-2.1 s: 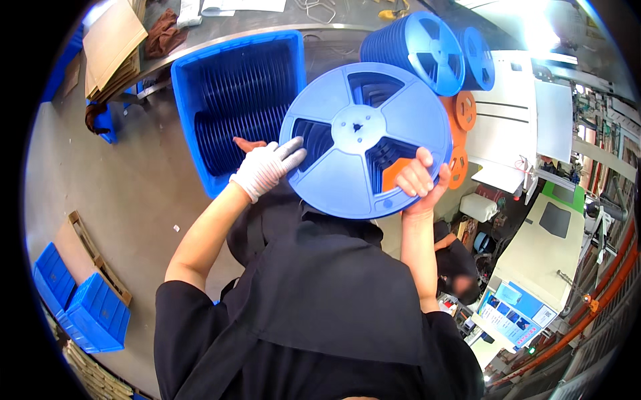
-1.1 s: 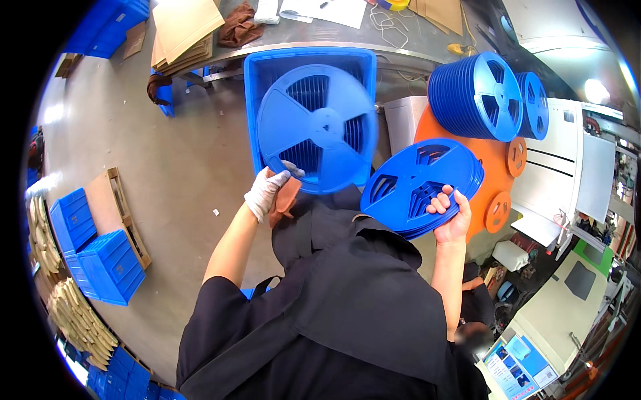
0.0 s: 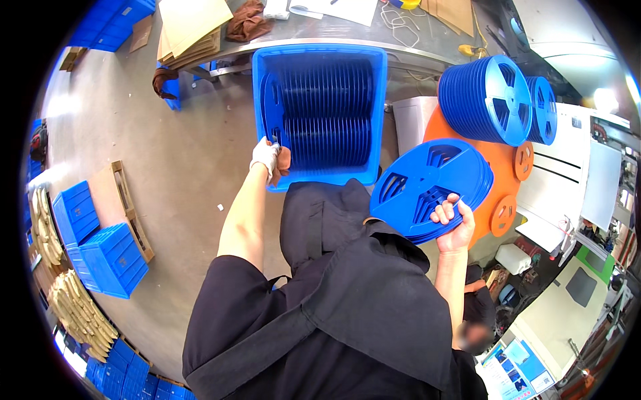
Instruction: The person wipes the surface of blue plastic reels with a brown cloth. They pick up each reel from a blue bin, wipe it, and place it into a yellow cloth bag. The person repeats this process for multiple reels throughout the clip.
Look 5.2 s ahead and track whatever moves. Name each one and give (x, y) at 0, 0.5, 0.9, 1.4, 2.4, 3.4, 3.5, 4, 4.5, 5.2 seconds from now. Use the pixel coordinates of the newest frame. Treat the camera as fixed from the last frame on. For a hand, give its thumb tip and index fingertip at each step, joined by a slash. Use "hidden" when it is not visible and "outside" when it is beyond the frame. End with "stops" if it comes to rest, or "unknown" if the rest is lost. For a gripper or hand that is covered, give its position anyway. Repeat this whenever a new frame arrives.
blue plastic reel: (429, 188) (442, 163) (406, 124) (373, 126) (261, 115) hidden hidden hidden hidden hidden
blue plastic reel: hidden hidden (458, 175) (439, 190) (427, 184) (444, 163) (442, 163) (398, 136) (351, 129) (262, 113)
blue plastic reel: hidden hidden hidden hidden hidden hidden hidden (462, 194) (433, 190) (430, 190)
brown cloth: (282, 162) (320, 144) (338, 193) (308, 199) (277, 165) (322, 138) (319, 141) (325, 199) (301, 200) (280, 164)
left hand: (276, 145)/(272, 139) (348, 168)/(374, 153) (349, 173)/(358, 165) (320, 168)/(326, 165) (265, 147)/(258, 143) (352, 170)/(378, 165) (350, 172)/(371, 166) (338, 178)/(345, 168) (307, 171)/(311, 162) (269, 147)/(262, 144)
right hand: (463, 201)/(452, 197) (518, 219)/(499, 218) (503, 180)/(472, 165) (472, 188)/(454, 191) (458, 189)/(442, 193) (519, 227)/(498, 222) (520, 226)/(497, 219) (500, 194)/(473, 182) (473, 185)/(449, 190) (465, 190)/(442, 196)

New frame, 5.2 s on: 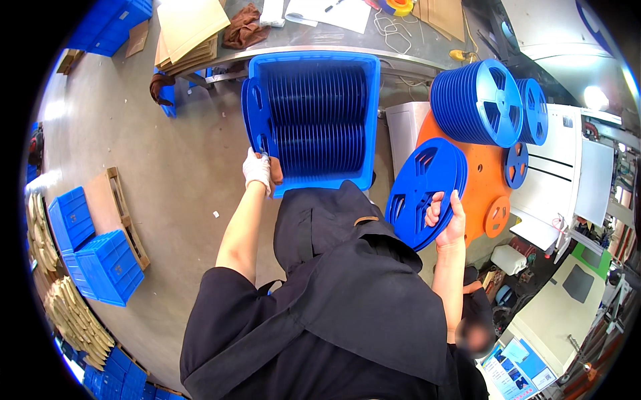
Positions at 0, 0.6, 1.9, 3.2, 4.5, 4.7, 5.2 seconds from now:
blue plastic reel: (424, 192) (440, 176) (360, 131) (254, 114) hidden hidden hidden
blue plastic reel: hidden hidden (423, 199) (404, 191) (412, 151) (406, 149) (361, 126)
brown cloth: (275, 171) (287, 165) (303, 203) (269, 164) (290, 138) (294, 150) (305, 203)
left hand: (264, 154)/(257, 151) (284, 156)/(281, 128) (311, 173)/(316, 174) (257, 146)/(251, 147) (322, 160)/(351, 151) (324, 180)/(345, 162) (305, 166)/(311, 166)
right hand: (458, 190)/(436, 197) (499, 207)/(476, 204) (443, 184)/(431, 195) (430, 190)/(415, 200) (488, 186)/(465, 184) (487, 172)/(462, 168) (487, 185)/(466, 168)

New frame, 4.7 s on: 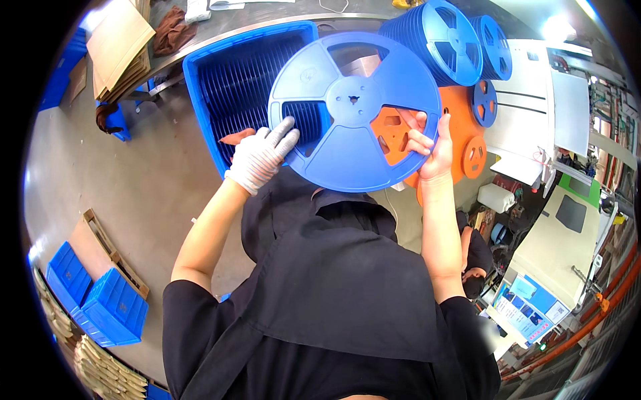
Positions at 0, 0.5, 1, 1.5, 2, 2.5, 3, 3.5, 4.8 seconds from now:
blue plastic reel: (354, 106) (299, 94) (243, 122) (199, 119) (202, 111) hidden hidden hidden hidden
blue plastic reel: (453, 42) (453, 42) (453, 42) (453, 42) (453, 42) (453, 42) (460, 42) (449, 62) (351, 55)
brown cloth: (237, 138) (261, 190) (246, 187) (231, 167) (216, 154) (230, 195) hidden hidden (222, 193)
left hand: (276, 159)/(293, 136) (250, 152)/(258, 150) (240, 158)/(240, 156) (215, 145)/(211, 148) (210, 129)/(210, 129) (226, 175)/(209, 168) (240, 202)/(233, 198) (259, 208)/(247, 205) (195, 177)/(187, 174)
right hand: (451, 113)/(421, 113) (454, 127)/(427, 113) (425, 139)/(404, 134) (425, 159)/(407, 154) (421, 166)/(403, 162) (423, 147)/(408, 144) (426, 72)/(447, 57) (411, 102)/(416, 92) (432, 84)/(421, 80)

